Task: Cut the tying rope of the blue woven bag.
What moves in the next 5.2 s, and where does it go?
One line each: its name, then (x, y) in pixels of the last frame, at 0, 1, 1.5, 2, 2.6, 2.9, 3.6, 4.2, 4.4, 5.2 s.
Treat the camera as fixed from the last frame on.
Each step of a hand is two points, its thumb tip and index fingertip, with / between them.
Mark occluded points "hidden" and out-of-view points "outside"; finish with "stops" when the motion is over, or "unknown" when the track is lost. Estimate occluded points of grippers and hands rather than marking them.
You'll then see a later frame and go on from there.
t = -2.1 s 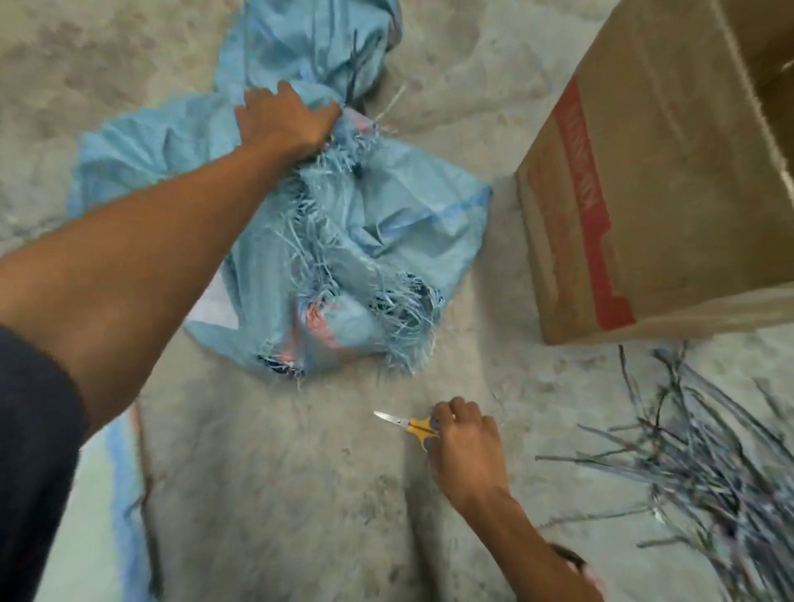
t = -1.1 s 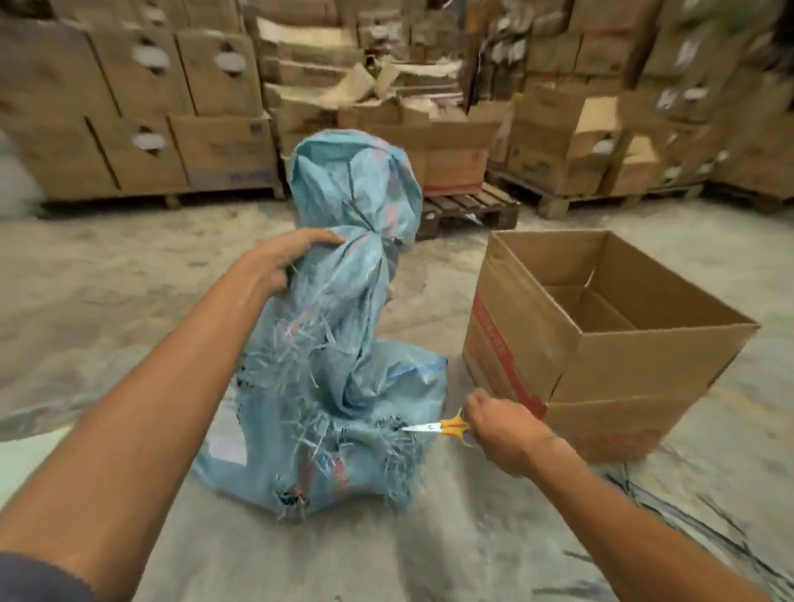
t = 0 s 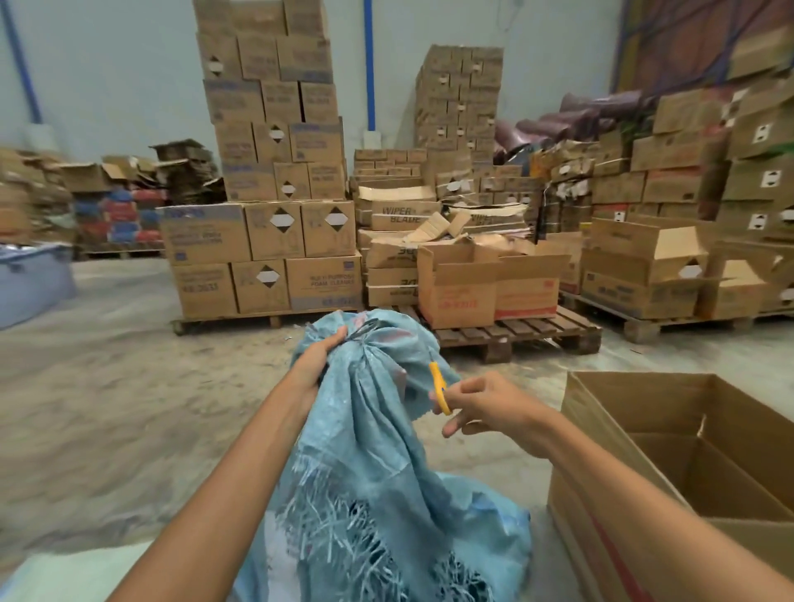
blue woven bag: (372, 472) (369, 441) (376, 439) (375, 436) (383, 432) (380, 442) (364, 532) (373, 540) (364, 546) (368, 502)
yellow-handled scissors: (438, 385) (386, 361) (392, 353) (391, 354) (401, 351) (400, 359) outside outside stops
left hand: (354, 330)/(374, 342) (352, 308)/(362, 333) (357, 308)/(365, 330) (363, 313)/(380, 331) (386, 315)/(385, 336) (381, 323)/(379, 339) (369, 392)/(343, 404) (379, 406)/(369, 416) (384, 406)/(382, 416) (370, 352)/(348, 339)
right hand: (433, 396)/(433, 413) (381, 365)/(390, 404) (381, 360)/(395, 388) (380, 367)/(396, 391) (391, 361)/(401, 386) (389, 370)/(403, 398) outside outside (456, 527)/(465, 528) (395, 375)/(392, 370)

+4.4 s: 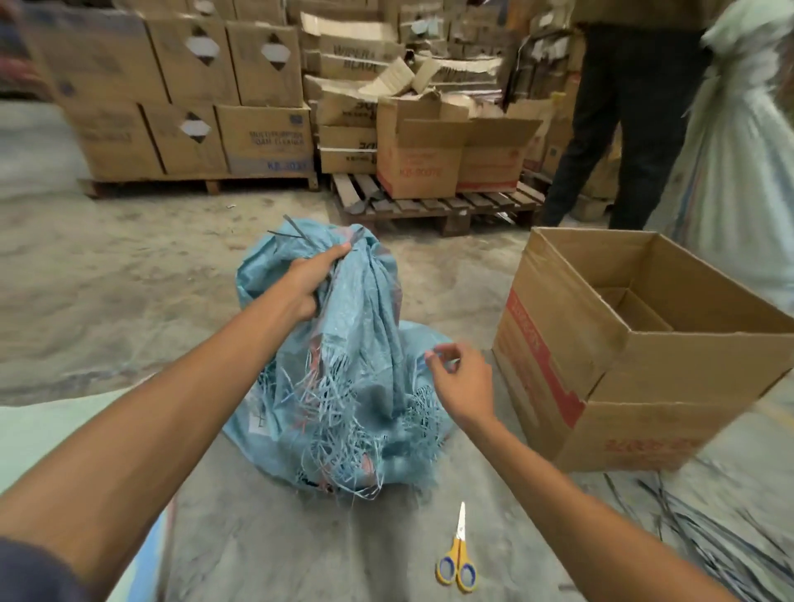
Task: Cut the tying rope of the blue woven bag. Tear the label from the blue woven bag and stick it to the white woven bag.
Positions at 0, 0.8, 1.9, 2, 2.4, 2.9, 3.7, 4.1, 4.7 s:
blue woven bag: (345, 366) (351, 339) (357, 362) (357, 363) (360, 362) (370, 351) (381, 359) (385, 366) (390, 392)
dark tying rope: (295, 232) hidden (286, 551) (301, 592) (306, 595) outside stops
white paper label: (258, 412) (258, 412) (258, 412) (258, 412) (258, 412) (258, 412) (258, 412) (273, 411) (328, 488)
left hand: (358, 247)/(354, 261) (344, 183)/(318, 168) (311, 582)/(306, 588) outside (330, 585)/(307, 595) (278, 421)/(263, 390) (253, 436)/(242, 440) (253, 436)/(251, 444) (290, 531)/(296, 547)
right hand: (427, 352)/(434, 354) (373, 208)/(368, 206) (383, 273)/(386, 277) (382, 280)/(387, 285) (389, 280)/(395, 285) (462, 275)/(465, 273) (312, 458)/(350, 386) (350, 488)/(362, 437) (405, 473)/(422, 463)

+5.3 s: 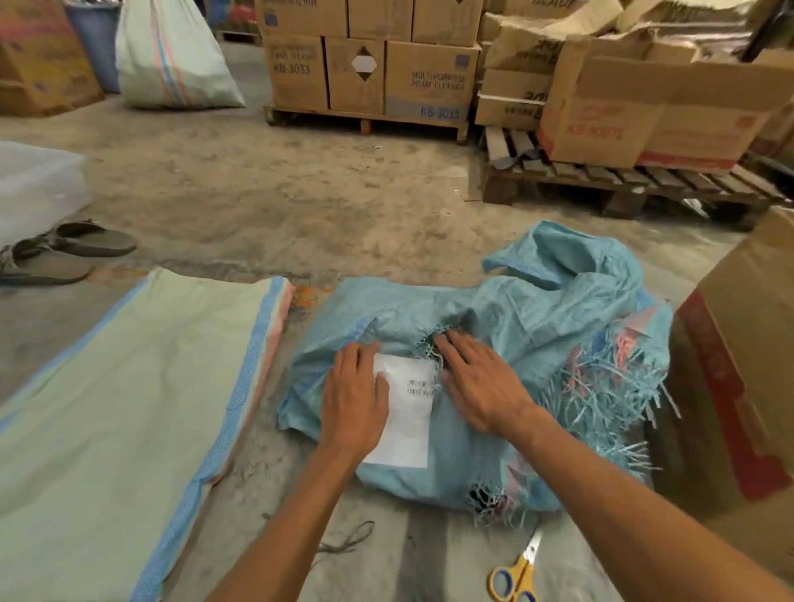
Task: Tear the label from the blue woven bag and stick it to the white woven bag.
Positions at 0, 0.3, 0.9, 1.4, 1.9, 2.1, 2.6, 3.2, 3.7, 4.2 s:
white paper label: (401, 411) (401, 411) (397, 416) (402, 413) (405, 425) (429, 423) (315, 314) (5, 181) (63, 262) (179, 320)
left hand: (379, 373)/(377, 344) (376, 363)/(375, 350) (375, 371)/(375, 375) (368, 389)/(377, 395) (360, 402)/(368, 412) (379, 346)/(386, 353) (277, 251)/(258, 224) outside (7, 255)/outside (149, 316)/(154, 304)
right hand: (441, 367)/(439, 332) (445, 361)/(439, 329) (432, 364)/(407, 335) (444, 360)/(413, 336) (438, 364)/(416, 331) (432, 367)/(417, 332) (401, 259)/(363, 282) (5, 134)/outside (71, 275)/(61, 240) (181, 318)/(190, 298)

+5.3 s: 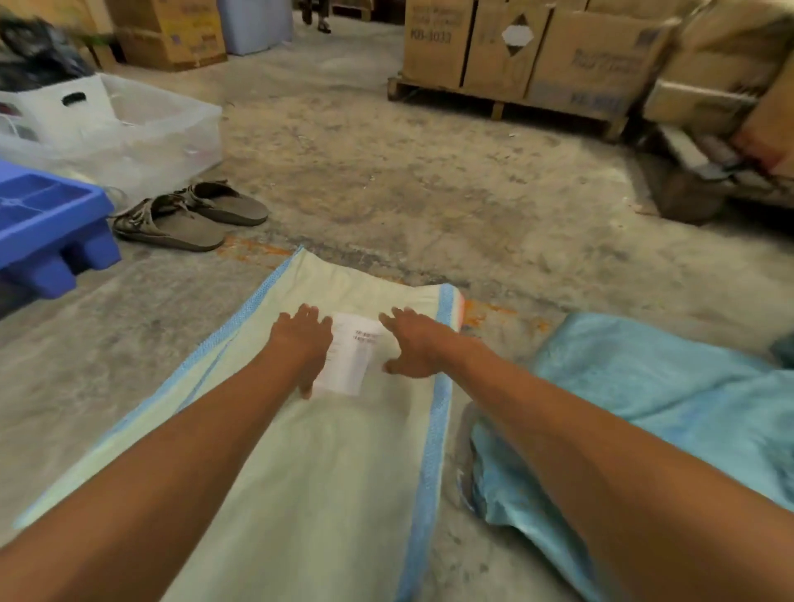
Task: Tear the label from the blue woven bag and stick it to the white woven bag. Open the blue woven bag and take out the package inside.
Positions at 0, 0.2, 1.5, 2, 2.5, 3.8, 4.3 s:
blue woven bag: (645, 416) (645, 416) (697, 388) (678, 382) (654, 375) (617, 403) (620, 376)
left hand: (313, 395)/(330, 312) (438, 348)/(432, 276) outside unknown
right hand: (382, 365)/(383, 309) (561, 327)/(554, 263) outside unknown

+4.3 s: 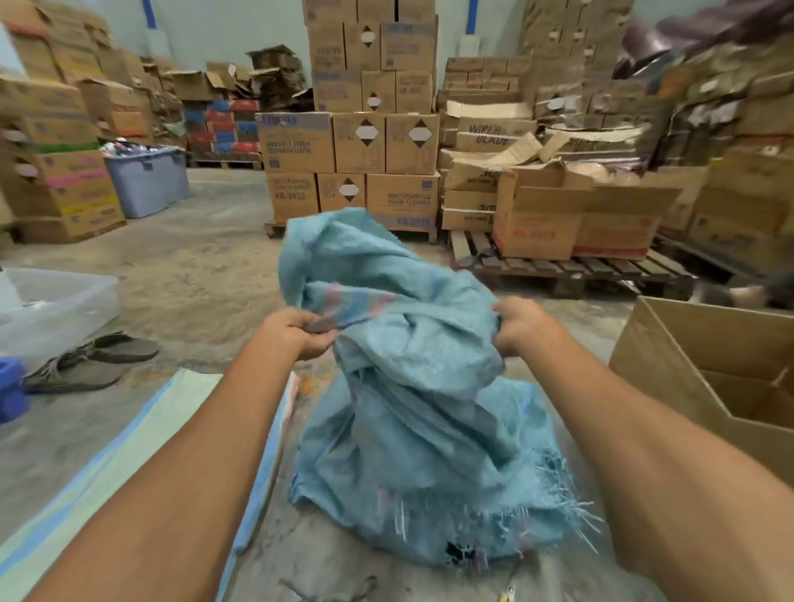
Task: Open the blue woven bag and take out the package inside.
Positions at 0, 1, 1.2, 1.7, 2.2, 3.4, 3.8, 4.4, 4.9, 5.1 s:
blue woven bag: (422, 403) (439, 419) (432, 422) (421, 414) (437, 429) (426, 435) (437, 433) (399, 465) (404, 478) (411, 461)
left hand: (322, 329)/(336, 315) (378, 331)/(388, 337) (366, 298)/(380, 305) (283, 346)/(297, 353) (403, 400)/(418, 313) (392, 376)/(374, 310) (392, 332)/(398, 335) (394, 312)/(393, 340) (375, 348)/(371, 358) (395, 325)/(399, 334)
right hand: (468, 322)/(468, 315) (464, 267)/(475, 298) (425, 345)/(450, 342) (569, 341)/(556, 358) (482, 316)/(483, 311) (527, 343)/(517, 340) (475, 332)/(471, 326) (455, 373)/(453, 385) (515, 388)/(516, 389) (482, 308)/(480, 314)

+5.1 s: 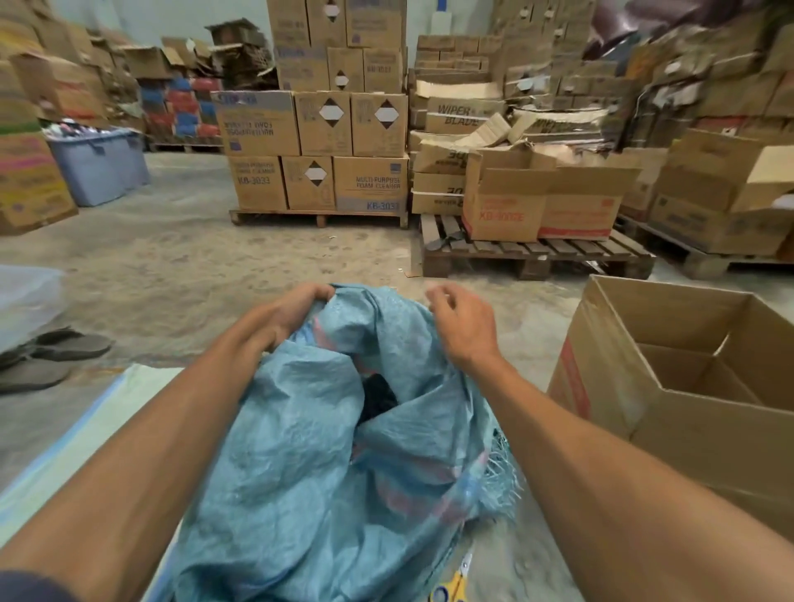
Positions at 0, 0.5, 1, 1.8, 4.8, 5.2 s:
blue woven bag: (354, 447) (353, 443) (379, 420) (379, 432) (370, 377) hidden
left hand: (337, 310)/(341, 319) (340, 361)/(341, 264) (332, 301)/(341, 307) (270, 340)/(267, 344) (279, 339)/(254, 353) unknown
right hand: (425, 290)/(426, 296) (444, 325)/(436, 339) (388, 321)/(402, 240) (434, 324)/(435, 320) (496, 331)/(468, 326) unknown

